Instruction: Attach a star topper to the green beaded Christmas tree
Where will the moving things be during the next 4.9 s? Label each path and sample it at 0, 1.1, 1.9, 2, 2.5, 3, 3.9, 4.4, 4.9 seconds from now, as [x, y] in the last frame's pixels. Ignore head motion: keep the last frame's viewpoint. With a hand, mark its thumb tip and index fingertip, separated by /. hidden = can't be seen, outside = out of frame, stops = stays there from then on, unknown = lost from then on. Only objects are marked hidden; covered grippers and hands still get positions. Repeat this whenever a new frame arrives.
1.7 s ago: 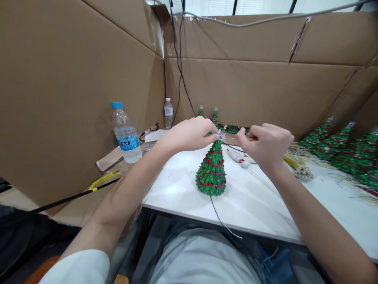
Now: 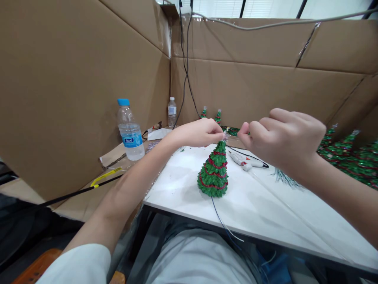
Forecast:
left hand: [224, 140]/[213, 145] [220, 140]/[212, 147] [216, 143]/[213, 145] [215, 144]/[213, 145] [218, 144]/[212, 145] [213, 144]/[211, 142] [216, 143]/[213, 143] [221, 142]/[213, 143] [216, 144]/[213, 144]
right hand: [246, 130]/[267, 145] [244, 129]/[253, 144] [243, 130]/[256, 136] [241, 132]/[257, 137] [244, 128]/[258, 137] [245, 129]/[260, 145] [242, 123]/[251, 129] [242, 124]/[252, 131] [239, 121]/[258, 133]

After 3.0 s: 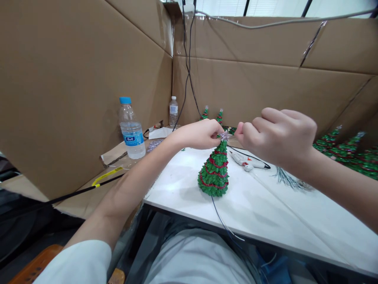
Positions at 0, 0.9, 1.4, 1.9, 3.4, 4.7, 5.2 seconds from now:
metal awl with wooden handle: [233, 136] [236, 135] [237, 135] [234, 135] hidden [230, 141] [223, 141]
left hand: [214, 144]/[212, 141] [217, 143]/[214, 143] [222, 141]/[214, 142] [218, 144]/[214, 144] [216, 142]/[215, 147] [218, 137]/[230, 140] [224, 135]/[231, 139]
right hand: [247, 129]/[262, 146] [244, 123]/[253, 129] [244, 124]/[254, 131] [241, 121]/[261, 133] [238, 121]/[262, 129] [227, 140]/[239, 145] [223, 143]/[226, 148]

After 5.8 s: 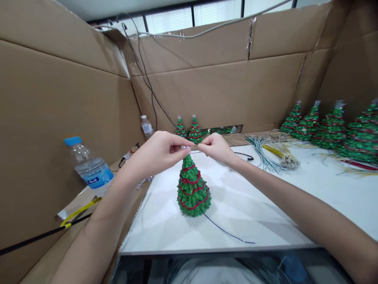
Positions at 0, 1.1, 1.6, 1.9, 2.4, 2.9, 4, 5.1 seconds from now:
green beaded Christmas tree with red garland: [193, 188] [200, 187] [200, 187] [200, 186] [199, 186] [201, 186] [202, 186] [205, 186]
small silver star topper: [185, 148] [188, 148] [188, 148] [186, 148] [186, 148] [188, 148] [190, 145] [193, 147]
left hand: [191, 151]/[194, 151] [189, 157]/[196, 148] [190, 156]/[193, 145] [190, 157]/[186, 133] [188, 158]/[183, 128] [190, 158]/[187, 128] [188, 152]/[192, 156] [187, 152]/[195, 143]
right hand: [199, 148]/[209, 154] [208, 136]/[210, 146] [214, 129]/[216, 139] [210, 137]/[209, 144] [207, 137]/[206, 144] [209, 136]/[208, 146] [206, 134]/[208, 140] [206, 135]/[205, 140]

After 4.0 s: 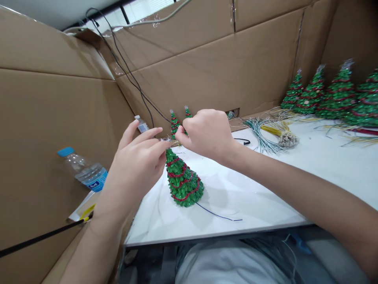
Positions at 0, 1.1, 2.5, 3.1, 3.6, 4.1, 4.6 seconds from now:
left hand: [163, 150]/[172, 152] [163, 150]/[169, 139] [163, 150]/[168, 149] [163, 152]/[162, 159] [162, 150]/[164, 157] [162, 151]/[165, 155] [158, 152]/[166, 152]

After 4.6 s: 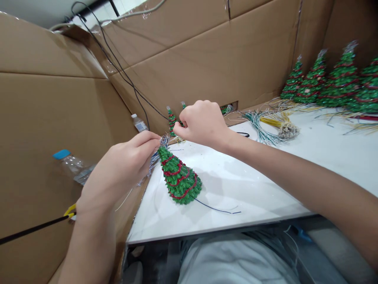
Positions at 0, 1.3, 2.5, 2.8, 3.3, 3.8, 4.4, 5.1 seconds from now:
green beaded Christmas tree with red garland: [180, 178] [171, 184] [169, 186] [172, 186] stops
small silver star topper: [162, 142] [154, 146] [153, 146] [155, 147] stops
metal awl with wooden handle: [176, 139] [174, 138] [176, 136] [174, 136] [162, 143] hidden hidden [165, 142]
left hand: [152, 151]/[161, 150] [135, 133]/[134, 143] [144, 146]/[156, 144] [147, 144]/[157, 145] [147, 144]/[157, 146] [145, 148]/[161, 146] [149, 153]/[161, 144] [149, 155]/[162, 149]
right hand: [181, 122]/[185, 123] [180, 126]/[190, 132] [179, 127]/[191, 135] [175, 122]/[192, 133] [164, 131]/[183, 142] [153, 138]/[175, 141] [156, 129]/[182, 136] [162, 127]/[179, 133]

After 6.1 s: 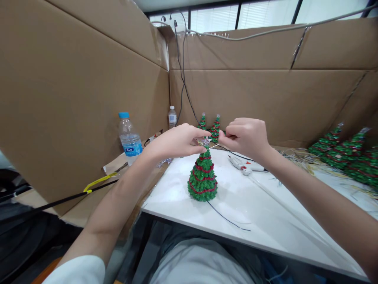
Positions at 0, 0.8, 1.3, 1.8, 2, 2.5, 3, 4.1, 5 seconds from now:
metal awl with wooden handle: [218, 144] [225, 132] [245, 118] [245, 118] [243, 122] [243, 130] [241, 131] [236, 134] [233, 145]
left hand: [206, 151]/[214, 143] [199, 139]/[198, 144] [194, 131]/[187, 139] [201, 135]/[205, 134] [209, 135]/[211, 138] [210, 139]/[201, 147] [207, 136]/[204, 142] stops
right hand: [223, 133]/[235, 143] [231, 124]/[239, 136] [254, 111]/[260, 124] [255, 110]/[260, 124] [252, 112]/[262, 126] [240, 119]/[260, 132] [239, 121]/[258, 132] [237, 139]/[251, 142] [238, 152]/[235, 153]

